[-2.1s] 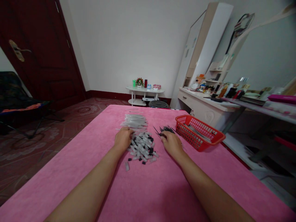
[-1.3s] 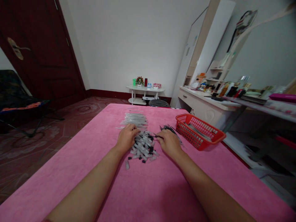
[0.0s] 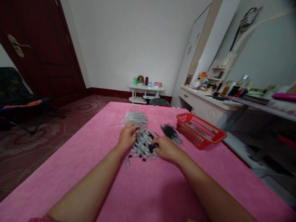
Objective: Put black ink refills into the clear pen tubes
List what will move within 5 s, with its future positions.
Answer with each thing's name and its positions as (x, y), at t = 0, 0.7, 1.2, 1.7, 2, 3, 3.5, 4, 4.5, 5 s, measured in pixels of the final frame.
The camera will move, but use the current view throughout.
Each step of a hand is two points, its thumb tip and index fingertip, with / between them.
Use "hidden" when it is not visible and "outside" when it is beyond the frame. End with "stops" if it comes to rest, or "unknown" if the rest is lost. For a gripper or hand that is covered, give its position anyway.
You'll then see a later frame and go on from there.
clear pen tube: (136, 129) (143, 131) (143, 132) (144, 132) (145, 132) (146, 133) (147, 132) (147, 132) (138, 129) (132, 125)
left hand: (138, 130)/(141, 128) (143, 136)/(148, 134) (144, 136)/(148, 134) (144, 137)/(149, 135) (144, 138)/(150, 136) (146, 137)/(151, 135) (146, 138)/(151, 136) (146, 137)/(151, 136) (140, 131)/(143, 130) (135, 124)/(133, 123)
right hand: (156, 149)/(153, 148) (156, 134)/(156, 133) (154, 136)/(155, 137) (155, 138)/(154, 136) (155, 139)/(153, 136) (154, 136)/(155, 140) (155, 135)/(156, 142) (154, 135)/(157, 143) (154, 147)/(156, 148) (160, 151)/(155, 153)

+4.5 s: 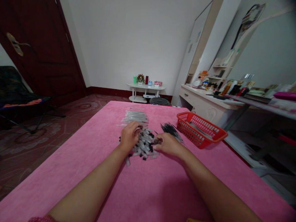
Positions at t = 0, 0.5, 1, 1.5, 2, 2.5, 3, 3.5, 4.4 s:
clear pen tube: (138, 128) (132, 124) (138, 126) (142, 126) (143, 127) (144, 128) (143, 127) (144, 127) (128, 122)
left hand: (140, 130)/(143, 129) (135, 123)/(133, 122) (137, 123)/(135, 123) (139, 123)/(136, 124) (140, 124)/(137, 126) (142, 126)/(137, 126) (143, 126)/(137, 126) (143, 125)/(137, 126) (134, 120)/(130, 122)
right hand: (155, 146)/(156, 147) (160, 150)/(155, 152) (160, 129)/(161, 128) (158, 130)/(159, 128) (159, 129)/(160, 128) (159, 131)/(160, 130) (158, 131)/(161, 132) (159, 130)/(162, 131) (160, 134)/(160, 133)

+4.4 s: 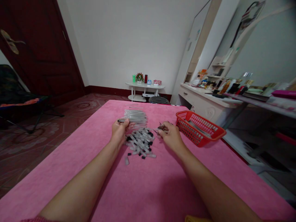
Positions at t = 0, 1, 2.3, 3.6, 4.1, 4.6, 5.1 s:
clear pen tube: (127, 121) (134, 125) (143, 129) hidden hidden hidden hidden
left hand: (133, 119)/(129, 121) (137, 123)/(133, 124) (143, 127)/(137, 127) (129, 131)/(132, 128) (132, 133)/(131, 128) (132, 129)/(131, 130) (135, 130)/(137, 128)
right hand: (159, 133)/(159, 132) (158, 135)/(157, 134) (158, 132)/(156, 132) (169, 130)/(167, 128) (166, 137)/(166, 137) (164, 137)/(162, 136) (164, 137)/(162, 136)

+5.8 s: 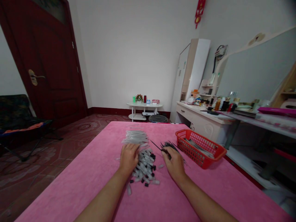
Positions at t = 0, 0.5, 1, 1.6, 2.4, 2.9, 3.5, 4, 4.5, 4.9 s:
clear pen tube: (140, 147) (140, 146) (140, 147) (143, 151) (131, 145) (137, 149) (143, 150) (144, 151) stops
black ink refill: (158, 147) (157, 150) (158, 150) (155, 154) hidden hidden hidden hidden hidden hidden
left hand: (138, 150)/(141, 146) (136, 150)/(140, 146) (133, 152)/(140, 146) (140, 155)/(148, 150) (133, 145)/(134, 142) (138, 149)/(140, 145) (142, 155)/(148, 151) stops
right hand: (164, 153)/(162, 152) (165, 153)/(162, 152) (166, 152)/(163, 152) (162, 154)/(160, 155) (157, 156)/(155, 154) (155, 158)/(154, 156) (158, 153)/(157, 152) (156, 156)/(155, 154) stops

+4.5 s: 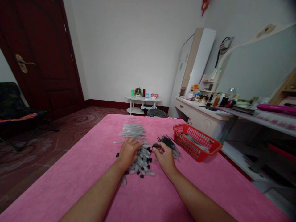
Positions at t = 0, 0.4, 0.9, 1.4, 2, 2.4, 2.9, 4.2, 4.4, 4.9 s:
clear pen tube: (142, 144) (142, 144) (144, 145) (145, 145) (145, 145) (145, 145) (144, 146) (129, 137) (127, 134) (136, 141)
left hand: (138, 148)/(146, 144) (138, 148)/(146, 146) (139, 149)/(145, 147) (138, 149)/(145, 147) (139, 149)/(145, 148) (139, 149)/(145, 148) (139, 149)/(145, 148) (133, 138)/(134, 134) stops
right hand: (154, 148)/(153, 147) (154, 149)/(152, 148) (154, 147)/(153, 153) (153, 148)/(153, 151) (153, 148)/(154, 153) (153, 148)/(154, 154) (154, 148)/(154, 153) (147, 158)/(148, 156) (149, 157)/(149, 156) (151, 151)/(150, 151)

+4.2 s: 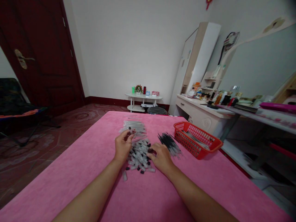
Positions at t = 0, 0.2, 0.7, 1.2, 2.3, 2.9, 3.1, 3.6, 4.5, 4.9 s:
clear pen tube: (129, 133) (128, 131) (137, 138) (141, 140) (142, 137) (145, 141) (145, 141) (138, 138) (144, 139) (146, 141)
left hand: (134, 134)/(134, 131) (134, 132)/(132, 131) (135, 133)/(133, 133) (141, 136)/(138, 136) (145, 138)/(143, 138) (146, 139)/(143, 139) (146, 140)/(143, 140) (141, 136)/(138, 137) (144, 136)/(142, 139) (147, 139)/(144, 141)
right hand: (148, 155)/(149, 152) (149, 154)/(150, 153) (152, 148)/(151, 147) (151, 147)/(150, 147) (150, 142)/(150, 144) (155, 144)/(156, 151) stops

